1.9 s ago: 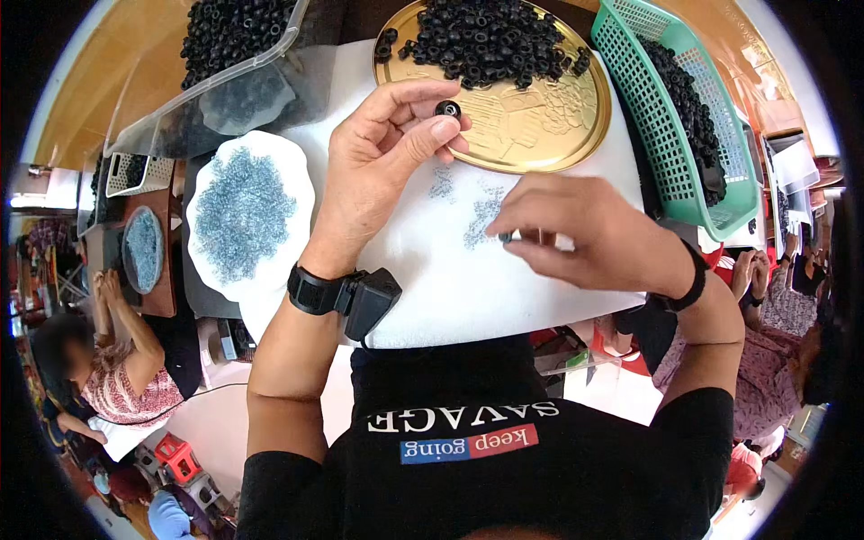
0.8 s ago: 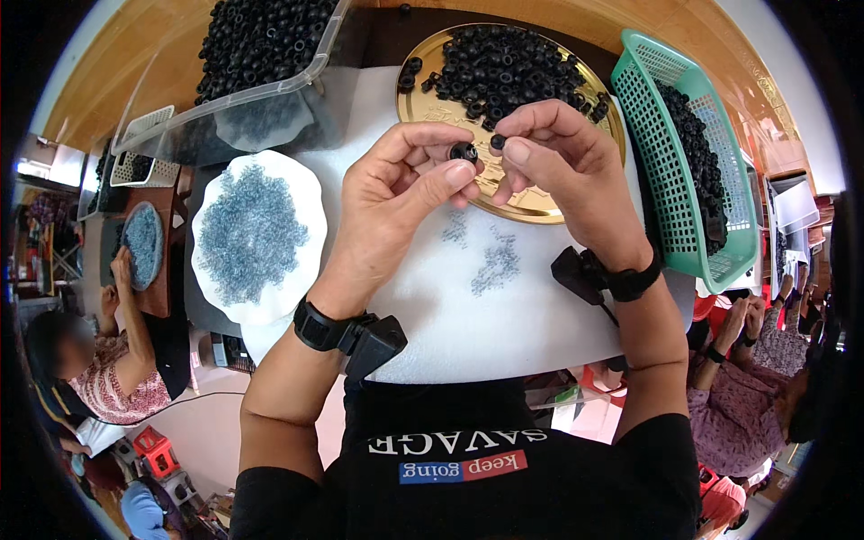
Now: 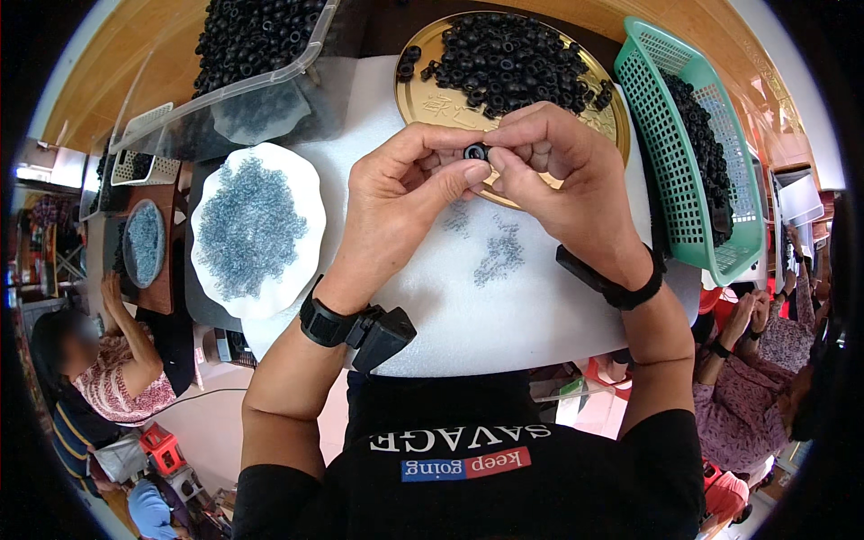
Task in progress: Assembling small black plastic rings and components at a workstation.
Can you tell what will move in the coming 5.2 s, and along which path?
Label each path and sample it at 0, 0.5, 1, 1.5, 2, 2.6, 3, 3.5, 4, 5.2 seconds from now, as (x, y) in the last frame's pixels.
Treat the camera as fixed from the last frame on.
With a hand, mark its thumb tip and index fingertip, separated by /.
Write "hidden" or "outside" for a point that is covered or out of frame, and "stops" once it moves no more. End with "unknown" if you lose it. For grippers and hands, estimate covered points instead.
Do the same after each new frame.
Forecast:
black plastic ring: (475, 154) (481, 161) (498, 188) (509, 212) (497, 203) hidden hidden hidden hidden hidden
left hand: (479, 174)/(479, 140) (483, 184)/(486, 145) (498, 216)/(510, 171) (512, 237)/(544, 189) (499, 223)/(527, 175) (464, 147)/(466, 110) (416, 109)/(433, 84) (561, 91)/(565, 63) (599, 479)/(583, 452) (566, 463)/(563, 432)
right hand: (498, 161)/(495, 146) (510, 158)/(501, 144) (533, 185)/(473, 175) (544, 217)/(476, 189) (512, 207)/(466, 188) (752, 92)/(707, 42) (430, 274)/(420, 247) (417, 348)/(373, 278) (412, 376)/(389, 363) (369, 349)/(386, 353)

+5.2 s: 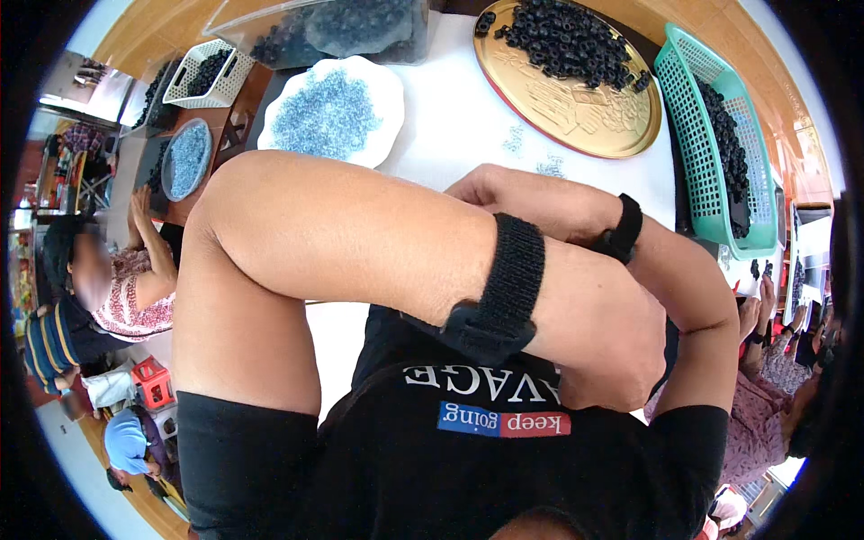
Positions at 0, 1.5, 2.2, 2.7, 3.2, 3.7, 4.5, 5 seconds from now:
left hand: (599, 374)/(595, 347) (633, 37)/(624, 27) outside outside unknown
right hand: (431, 220)/(438, 240) (512, 152)/(502, 73) (506, 154)/(514, 64) (511, 121)/(495, 74) (492, 126)/(469, 116) (501, 125)/(471, 102) (496, 115)/(464, 90) (634, 131)/(606, 139)

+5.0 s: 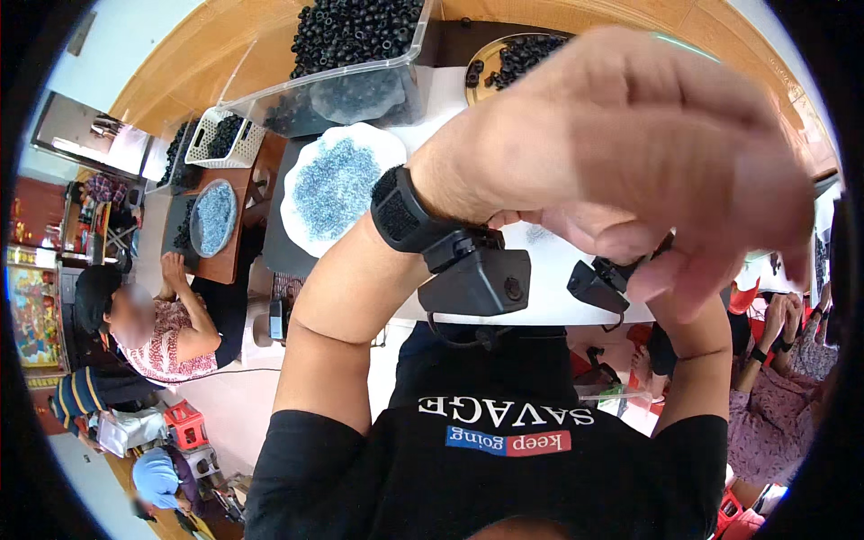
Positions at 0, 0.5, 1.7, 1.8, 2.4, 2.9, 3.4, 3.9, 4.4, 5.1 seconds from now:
black plastic ring: hidden hidden hidden hidden hidden hidden (581, 120) (546, 108) (495, 75) (507, 82)
left hand: (735, 252)/(743, 249) (640, 308)/(627, 289) (677, 249)/(677, 269) (572, 88)/(591, 108) (494, 90)/(498, 91) (500, 99)/(498, 93) (526, 114)/(531, 108) (541, 119)/(542, 104) (495, 84)/(493, 75) (506, 92)/(508, 82)
right hand: (609, 164)/(589, 174) (544, 148)/(480, 142) (531, 132)/(507, 136) (605, 76)/(583, 79) (600, 98)/(605, 90) (610, 108)/(610, 97) (584, 120)/(582, 108) (558, 104)/(549, 106) (545, 170)/(542, 161) (552, 192)/(547, 186)

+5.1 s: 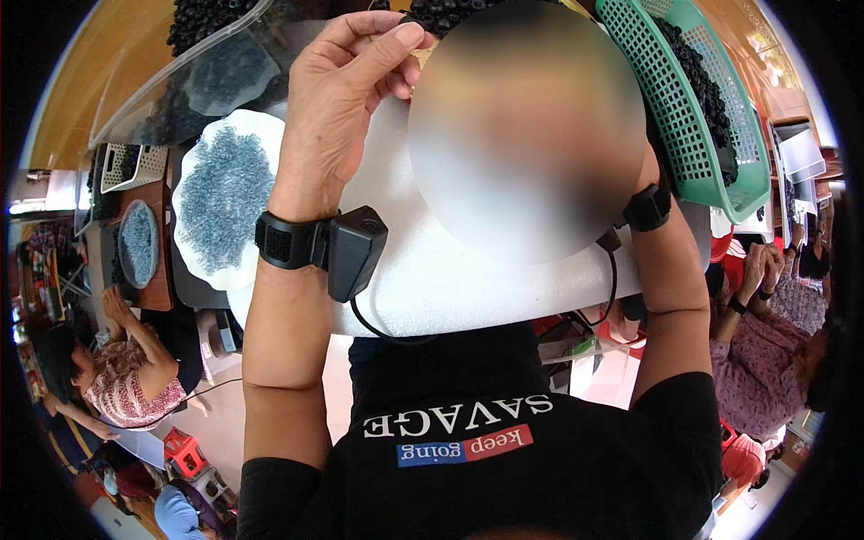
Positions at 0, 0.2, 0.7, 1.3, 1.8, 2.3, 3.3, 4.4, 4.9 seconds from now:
black plastic ring: (408, 22) (406, 19) (417, 23) hidden hidden (457, 60) (399, 18) (455, 44) (471, 58)
small black plastic insert: hidden hidden hidden hidden hidden hidden (502, 57) (488, 42) (492, 43)
left hand: (406, 35)/(411, 21) (406, 35)/(410, 19) (413, 38)/(418, 21) (443, 60)/(453, 46) (468, 80)/(472, 61) (450, 79)/(467, 69) (378, 23)/(395, 21) (441, 52)/(455, 43) (465, 69)/(465, 50)
right hand: (489, 159)/(481, 152) (484, 170)/(479, 157) (476, 180)/(481, 161) (509, 69)/(504, 66) (505, 75)/(508, 70) (534, 32)/(529, 51) (489, 70)/(487, 62) (505, 46)/(485, 32) (510, 43)/(485, 28)

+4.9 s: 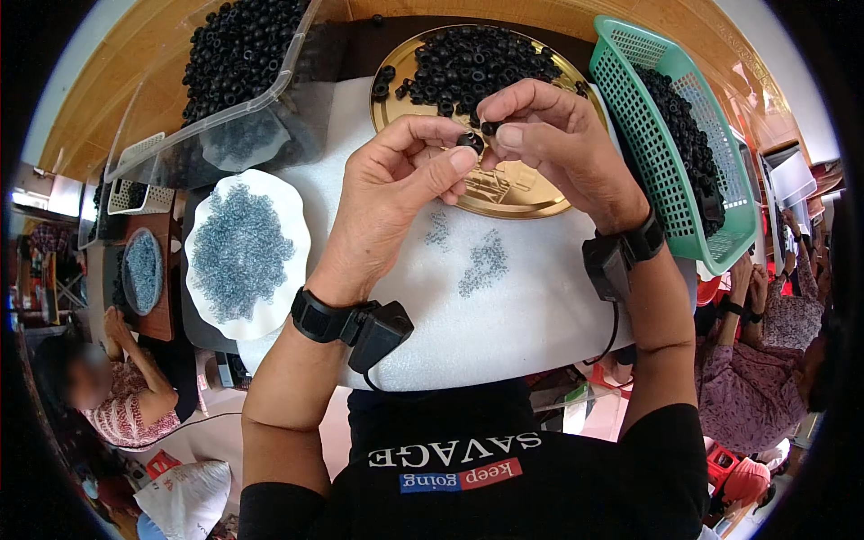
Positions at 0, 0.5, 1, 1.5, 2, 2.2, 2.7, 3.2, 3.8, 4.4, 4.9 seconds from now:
black plastic ring: (470, 143) (466, 141) (481, 156) (464, 143) (468, 148) (469, 148) (470, 156) (463, 157) (461, 144) (468, 150) (484, 165)
left hand: (464, 156)/(465, 134) (455, 154)/(462, 129) (466, 163)/(480, 144) (449, 141)/(476, 144) (461, 152)/(477, 141) (461, 152)/(476, 143) (471, 164)/(477, 150) (465, 163)/(472, 154) (454, 150)/(463, 131) (469, 165)/(476, 142) (478, 188)/(487, 152)
right hand: (506, 130)/(484, 111) (501, 127)/(478, 114) (504, 128)/(484, 109) (509, 132)/(490, 110) (506, 141)/(488, 119) (505, 142)/(488, 126) (495, 159)/(487, 140) (485, 159)/(482, 148) (486, 149)/(473, 135) (494, 150)/(491, 139) (512, 162)/(499, 154)

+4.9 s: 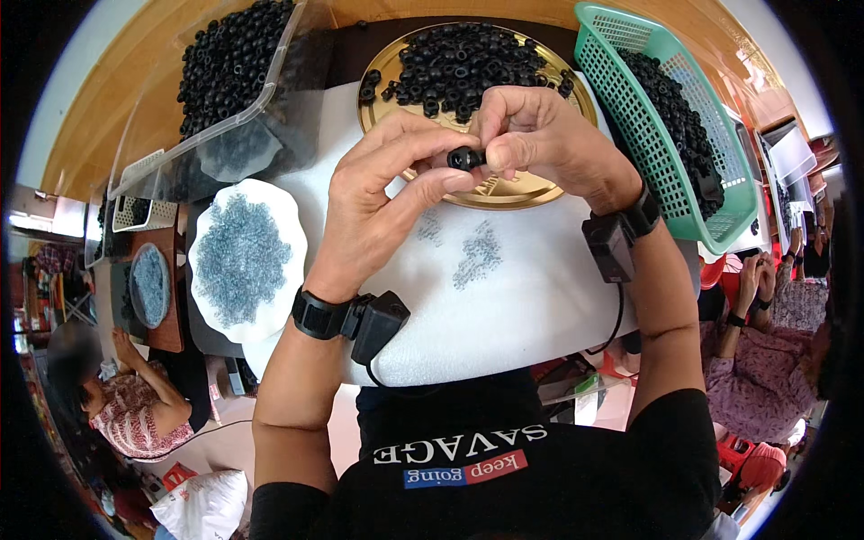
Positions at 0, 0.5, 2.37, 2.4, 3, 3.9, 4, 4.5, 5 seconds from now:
black plastic ring: (464, 158) (450, 149) (444, 140) (445, 139) (456, 152) (464, 173) (462, 175) (548, 53) hidden
left hand: (461, 181)/(467, 145) (452, 170)/(461, 133) (446, 157)/(452, 120) (447, 158)/(453, 121) (458, 171)/(466, 134) (466, 190)/(483, 152) (465, 193)/(482, 151) (441, 151)/(422, 78) (402, 122)/(396, 86)
right hand: (491, 153)/(479, 146) (475, 132)/(459, 135) (476, 136)/(465, 128) (477, 137)/(465, 130) (478, 151)/(444, 146) (496, 177)/(441, 164) (492, 178)/(436, 163) (598, 67)/(537, 51) (543, 70)/(533, 69)

